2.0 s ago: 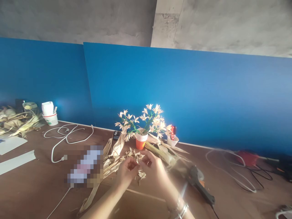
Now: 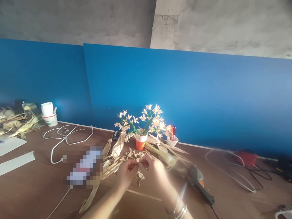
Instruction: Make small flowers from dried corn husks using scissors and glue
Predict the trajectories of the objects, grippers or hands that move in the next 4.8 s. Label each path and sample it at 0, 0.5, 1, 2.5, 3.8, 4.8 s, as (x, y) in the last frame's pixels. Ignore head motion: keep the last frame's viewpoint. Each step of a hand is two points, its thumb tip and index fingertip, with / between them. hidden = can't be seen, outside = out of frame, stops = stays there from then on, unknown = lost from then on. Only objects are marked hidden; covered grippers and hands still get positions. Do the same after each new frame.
right hand: (143, 165)/(141, 167) (142, 159)/(140, 160) (141, 161)/(142, 166) stops

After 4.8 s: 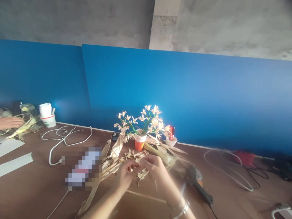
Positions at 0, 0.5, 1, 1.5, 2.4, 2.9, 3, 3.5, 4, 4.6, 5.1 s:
black hot glue gun: (193, 178) (193, 178) (193, 178) (180, 178) (151, 178) stops
right hand: (141, 159)/(142, 167) (143, 158)/(144, 166) (196, 187)/(194, 177) unknown

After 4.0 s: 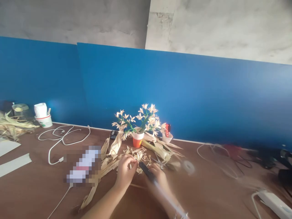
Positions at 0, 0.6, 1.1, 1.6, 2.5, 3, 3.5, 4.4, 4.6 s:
black hot glue gun: (148, 172) (148, 173) (148, 172) (148, 172) (147, 172) (161, 163) (183, 167) (188, 169) (188, 169)
small corn husk flower: (138, 159) (139, 159) (139, 159) (138, 159) (138, 159) (143, 164) (135, 154) stops
left hand: (136, 161)/(136, 165) (135, 161)/(136, 165) (135, 161)/(136, 165) (136, 161)/(136, 165) (136, 161)/(136, 164) (140, 166)/(142, 169) (133, 155)/(133, 158) (130, 156)/(131, 159) (131, 157)/(131, 160)
right hand: (147, 175)/(145, 177) (149, 177)/(145, 178) (148, 177)/(146, 179) (148, 177)/(147, 180) (149, 177)/(148, 181) (151, 167)/(152, 176) (185, 175)/(181, 167) (146, 166)/(143, 166) (145, 166)/(142, 165)

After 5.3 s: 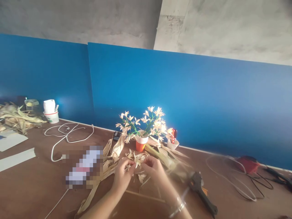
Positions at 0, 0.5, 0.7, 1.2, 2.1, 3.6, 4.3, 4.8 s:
right hand: (143, 165)/(143, 167) (141, 163)/(141, 166) (140, 162)/(141, 166) (140, 162)/(141, 166) (142, 163)/(141, 167) (147, 178)/(145, 177) (146, 171)/(144, 171) (141, 163)/(140, 164)

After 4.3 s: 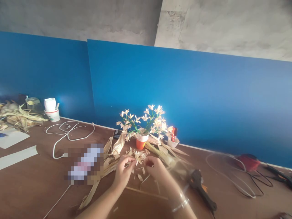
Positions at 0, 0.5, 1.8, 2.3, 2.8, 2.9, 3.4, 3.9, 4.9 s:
black hot glue gun: (197, 181) (197, 181) (197, 181) (195, 183) (168, 162) (161, 156) (154, 154) (156, 153) (161, 154)
small corn husk flower: (138, 158) (138, 159) (140, 158) (139, 158) (140, 160) (141, 160) (142, 163) (143, 162) (148, 161)
left hand: (135, 160)/(135, 163) (136, 161)/(137, 164) (137, 159)/(136, 163) (138, 160)/(138, 162) (138, 161)/(138, 163) (138, 162)/(139, 165) (142, 165)/(142, 168) (143, 164)/(141, 167) (125, 153)/(127, 162)
right hand: (147, 168)/(145, 168) (142, 160)/(141, 162) (156, 165)/(152, 166) (202, 194)/(201, 187) (157, 165)/(158, 165) (151, 160)/(153, 163) (144, 161)/(147, 162) (144, 160)/(146, 162) (149, 160)/(151, 158)

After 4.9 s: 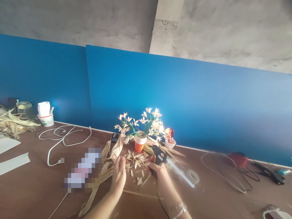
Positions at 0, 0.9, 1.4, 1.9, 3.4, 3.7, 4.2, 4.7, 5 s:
black hot glue gun: (160, 156) (156, 157) (156, 157) (157, 157) (152, 164) (142, 170) stops
small corn husk flower: (147, 164) (143, 167) (143, 168) (143, 168) (136, 158) stops
left hand: (125, 156)/(126, 165) (139, 168)/(140, 169) (141, 168)/(140, 170) (139, 169)/(140, 171) (133, 161)/(134, 164) stops
right hand: (149, 162)/(150, 160) (144, 167)/(148, 172) (145, 165)/(147, 167) (146, 167)/(149, 169) (147, 165)/(148, 169) (139, 174)/(142, 180) (140, 176)/(140, 179) (142, 176)/(140, 179) (143, 176)/(140, 179)

